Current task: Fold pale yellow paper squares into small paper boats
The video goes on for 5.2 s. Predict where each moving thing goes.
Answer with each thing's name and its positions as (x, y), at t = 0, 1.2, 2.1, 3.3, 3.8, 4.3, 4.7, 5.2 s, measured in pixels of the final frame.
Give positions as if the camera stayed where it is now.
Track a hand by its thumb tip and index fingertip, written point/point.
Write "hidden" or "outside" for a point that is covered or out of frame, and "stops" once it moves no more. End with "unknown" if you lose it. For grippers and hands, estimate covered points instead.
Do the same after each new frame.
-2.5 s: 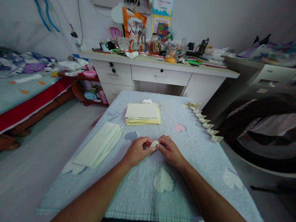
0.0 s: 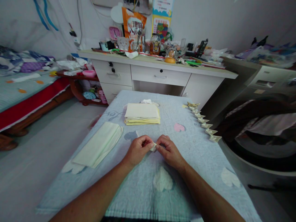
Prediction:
pale yellow folded paper boat: (154, 147) (158, 143) (155, 145) (155, 149) (154, 149) (154, 148) stops
left hand: (154, 144)/(152, 146) (157, 144)/(153, 145) (152, 145)/(154, 146) (154, 151)/(154, 151) (151, 150)/(152, 151) (152, 148)/(152, 151) stops
right hand: (155, 145)/(157, 149) (155, 145)/(157, 147) (161, 147)/(157, 146) (158, 150)/(154, 150) (156, 150)/(154, 150) (155, 149)/(153, 149) (155, 147)/(153, 148) (157, 145)/(156, 147)

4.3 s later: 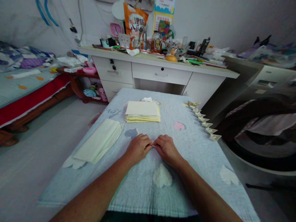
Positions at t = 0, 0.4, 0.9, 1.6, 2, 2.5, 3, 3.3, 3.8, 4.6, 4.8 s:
left hand: (152, 146)/(152, 148) (153, 145)/(152, 148) (152, 144)/(151, 147) (152, 142)/(150, 145) (151, 142)/(149, 145) (151, 143)/(149, 143) (151, 144)/(151, 144) (152, 146)/(152, 146) (155, 145)/(153, 147) (154, 145)/(152, 149) (155, 148)/(153, 146)
right hand: (155, 146)/(153, 147) (155, 145)/(153, 146) (157, 143)/(156, 144) (156, 141)/(156, 144) (155, 141)/(156, 143) (156, 142)/(158, 141) (156, 145)/(155, 141) (155, 147)/(155, 144) (156, 145)/(156, 145) stops

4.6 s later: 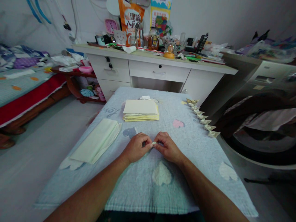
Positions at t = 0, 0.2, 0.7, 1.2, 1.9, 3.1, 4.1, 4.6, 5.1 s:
left hand: (153, 144)/(151, 147) (153, 146)/(152, 144) (153, 144)/(151, 146) (152, 142)/(151, 145) (154, 142)/(153, 145) (154, 142)/(153, 142) (153, 143)/(152, 147) (152, 139)/(151, 138) (153, 139)/(151, 135)
right hand: (152, 144)/(154, 146) (154, 142)/(156, 144) (153, 143)/(155, 145) (153, 143)/(155, 142) (154, 144)/(156, 146) (154, 143)/(156, 147) (151, 146)/(154, 150) (154, 144)/(157, 146) (154, 145)/(153, 138)

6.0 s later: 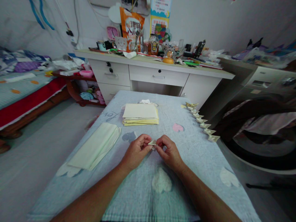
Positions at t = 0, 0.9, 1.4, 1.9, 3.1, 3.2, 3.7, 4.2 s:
left hand: (153, 146)/(152, 142) (150, 141)/(150, 143) (148, 138)/(145, 139) (151, 140)/(148, 142) (153, 144)/(151, 147) (153, 145)/(152, 147) (152, 144)/(152, 147) (150, 142)/(151, 139)
right hand: (156, 146)/(157, 148) (157, 144)/(159, 145) (159, 142)/(158, 138) (154, 146)/(156, 145) (156, 146)/(157, 150) (156, 146)/(157, 150) (155, 147)/(156, 150) (154, 147)/(154, 143)

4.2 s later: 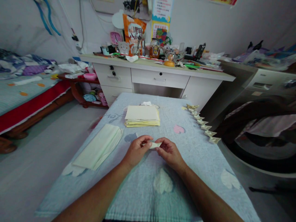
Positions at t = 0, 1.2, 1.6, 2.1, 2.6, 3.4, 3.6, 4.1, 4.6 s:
left hand: (151, 143)/(153, 140) (155, 150)/(155, 144) (156, 150)/(156, 144) (155, 148)/(156, 143) (154, 149)/(157, 144) (154, 148)/(157, 141) (153, 147)/(156, 139) (153, 149)/(156, 142) (153, 149)/(155, 144)

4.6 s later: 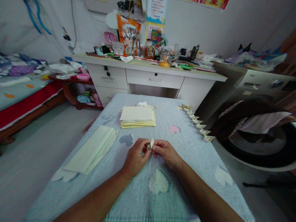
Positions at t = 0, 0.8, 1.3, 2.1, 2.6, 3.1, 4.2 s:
right hand: (151, 147)/(151, 150) (153, 146)/(152, 149) (154, 147)/(154, 149) (157, 143)/(154, 144) (156, 144)/(155, 142) (149, 152)/(152, 148) (156, 141)/(156, 141)

